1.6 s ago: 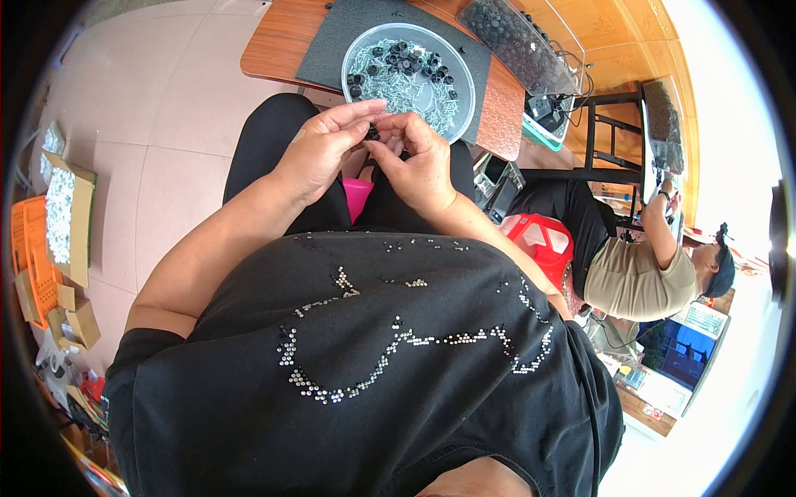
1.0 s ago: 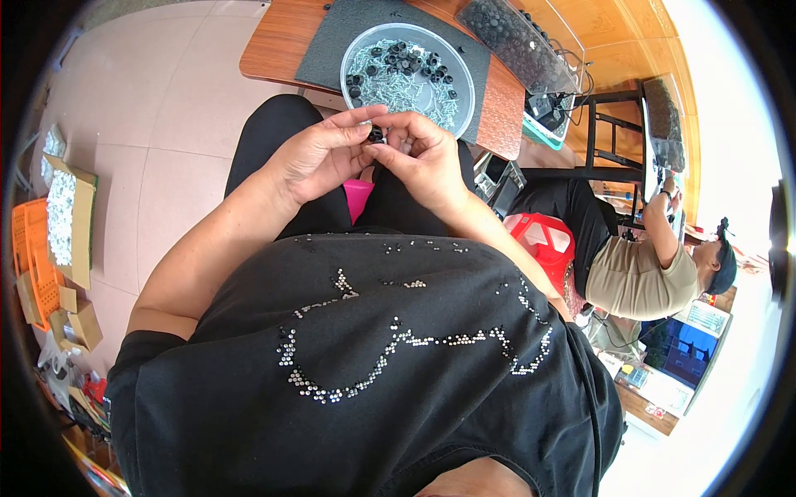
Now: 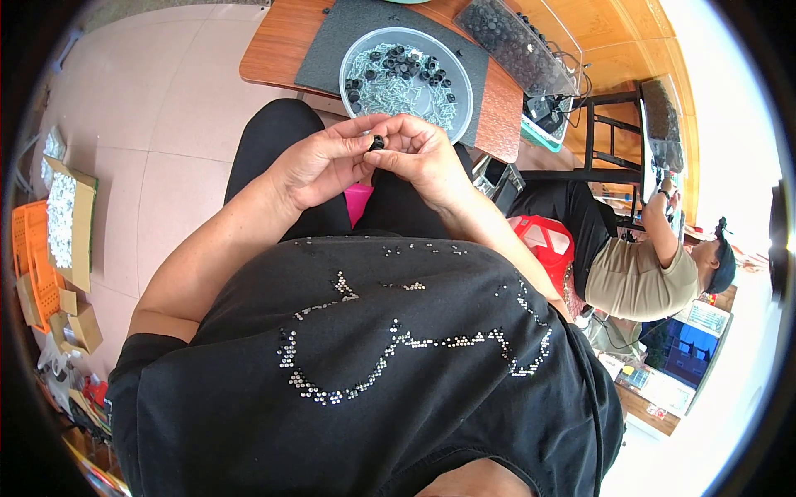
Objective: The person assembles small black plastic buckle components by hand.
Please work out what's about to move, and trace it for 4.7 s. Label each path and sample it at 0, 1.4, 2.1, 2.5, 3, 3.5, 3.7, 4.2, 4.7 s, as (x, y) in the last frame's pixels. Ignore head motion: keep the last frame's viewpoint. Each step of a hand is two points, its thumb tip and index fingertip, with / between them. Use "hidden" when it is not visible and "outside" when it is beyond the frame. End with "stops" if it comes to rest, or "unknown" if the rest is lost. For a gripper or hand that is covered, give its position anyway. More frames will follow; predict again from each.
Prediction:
black plastic buckle: hidden hidden (391, 141) (393, 140) (396, 138) (407, 130) (411, 127) (374, 131) (378, 139)
left hand: (371, 132)/(395, 116) (359, 125)/(381, 124) (354, 140)/(369, 131) stops
right hand: (377, 154)/(378, 138) (382, 146)/(391, 130) (505, 56)/(500, 50) (393, 138)/(396, 129) (408, 128)/(416, 125) (407, 129)/(410, 126) (407, 133)/(412, 125) (385, 136)/(383, 113) (381, 145)/(384, 133)

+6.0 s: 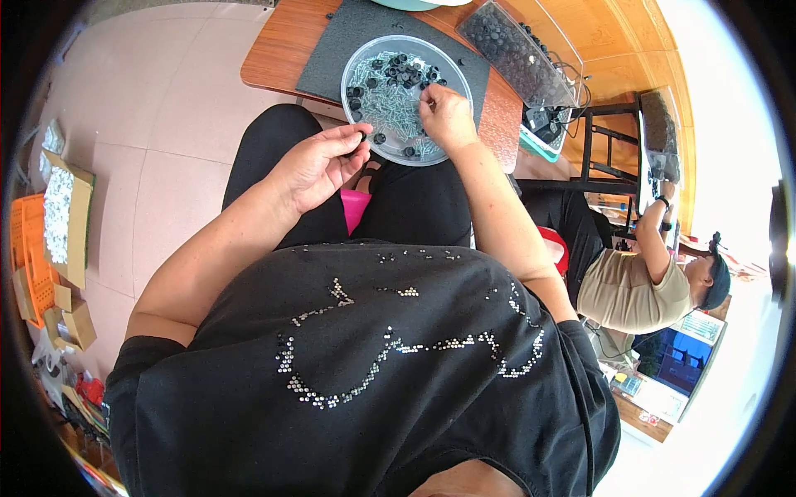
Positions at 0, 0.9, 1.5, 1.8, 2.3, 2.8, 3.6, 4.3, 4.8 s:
black plastic buckle: (362, 138) hidden hidden hidden hidden (358, 164) (362, 144) (373, 149) (378, 146)
left hand: (358, 130)/(371, 126) (377, 153)/(386, 140) (377, 171)/(382, 166) (379, 163)/(387, 163) (369, 145)/(380, 146) (366, 138)/(381, 135) (365, 151)/(383, 127) (370, 135)/(391, 120) (371, 132)/(390, 117)
right hand: (429, 101)/(430, 97) (388, 150)/(385, 148) (386, 165)/(387, 160) (386, 156)/(388, 153) (381, 156)/(377, 141) (385, 151)/(385, 136) (381, 150)/(383, 136) (377, 154)/(383, 134) (377, 158)/(380, 136)

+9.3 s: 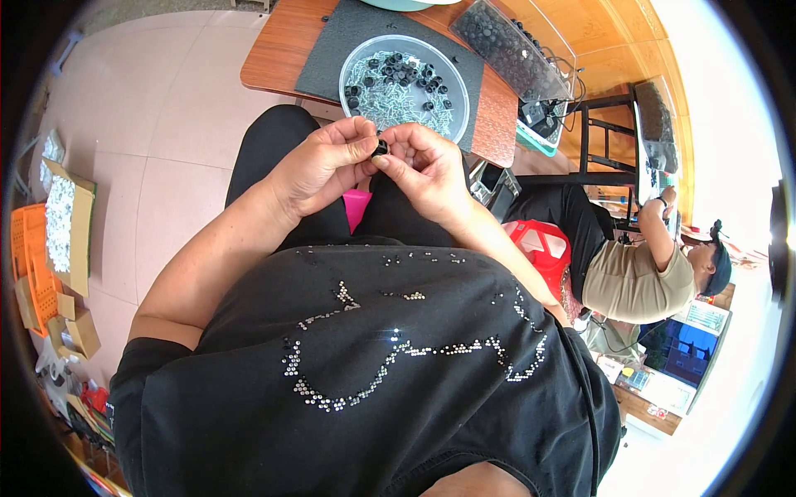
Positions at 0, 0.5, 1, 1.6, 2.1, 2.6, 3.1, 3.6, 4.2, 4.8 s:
left hand: (376, 133)/(374, 135) (372, 130)/(378, 125) (375, 126)/(379, 120) (376, 127)/(381, 119) (375, 131)/(389, 117) (377, 133)/(391, 121) (377, 129)/(389, 122) (372, 126)/(384, 123) (373, 130)/(382, 132) (366, 133)/(371, 134)
right hand: (378, 158)/(384, 142) (380, 156)/(388, 134) (384, 151)/(394, 127) (384, 152)/(399, 124) (397, 146)/(399, 122) (406, 142)/(405, 123) (404, 141)/(406, 121) (398, 144)/(392, 127) (394, 141)/(392, 135) (386, 140)/(385, 135)

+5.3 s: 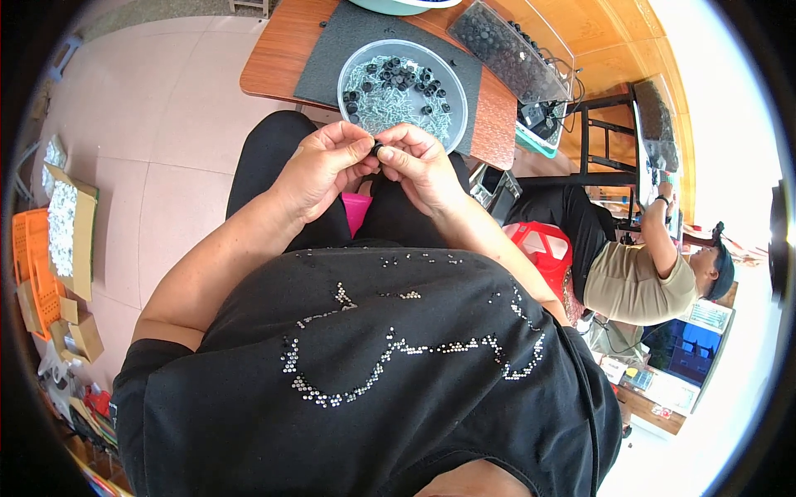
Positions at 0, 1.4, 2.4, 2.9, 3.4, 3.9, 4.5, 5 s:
left hand: (370, 135)/(373, 136) (384, 149)/(390, 135) (381, 146)/(391, 134) (371, 136)/(377, 140) (367, 140)/(376, 141) (368, 133)/(379, 131) (370, 131)/(380, 135) (363, 132)/(384, 138)
right hand: (388, 147)/(386, 139) (405, 141)/(395, 133) (394, 152)/(399, 135) (388, 153)/(395, 138) (383, 146)/(393, 144) (381, 153)/(390, 135) stops

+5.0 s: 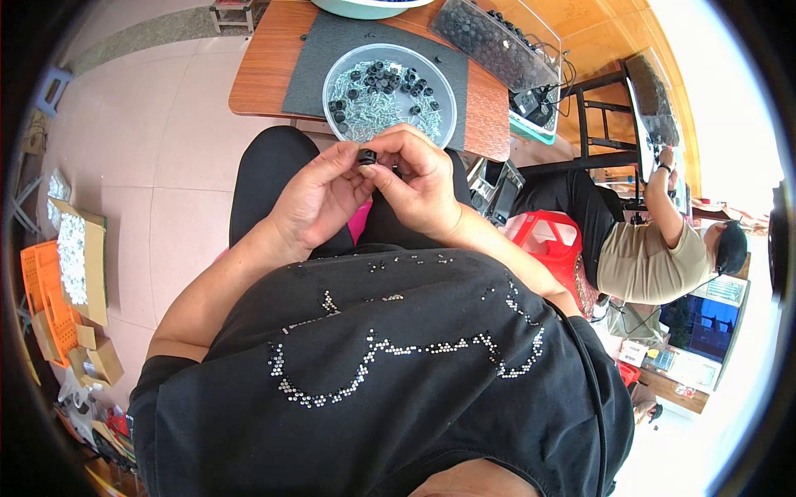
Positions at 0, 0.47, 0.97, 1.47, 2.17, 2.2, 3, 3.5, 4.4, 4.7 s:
black plastic buckle: (367, 157) (386, 136) hidden hidden hidden hidden hidden hidden hidden hidden
handful of black plastic rings: hidden (383, 80) (383, 80) (383, 80) (383, 80) (383, 80) (385, 108) (382, 141) stops
small black plastic insert: hidden hidden hidden hidden hidden hidden hidden (424, 123) (352, 161) hidden
left hand: (348, 142)/(370, 145) (339, 140)/(350, 139) (335, 149)/(342, 149) (340, 153)/(347, 154) (341, 152)/(349, 152) (342, 151)/(350, 152) (349, 155)/(362, 145) (344, 154)/(356, 147) (351, 158)/(354, 153) (349, 159)/(355, 148)
right hand: (371, 165)/(374, 148) (388, 148)/(391, 128) (497, 46)/(493, 45) (419, 113)/(422, 103) (365, 122)/(364, 106) (374, 125)/(373, 108) (385, 111)/(379, 95) (419, 126)/(420, 118) (412, 108)/(408, 108) (411, 108)/(409, 106)

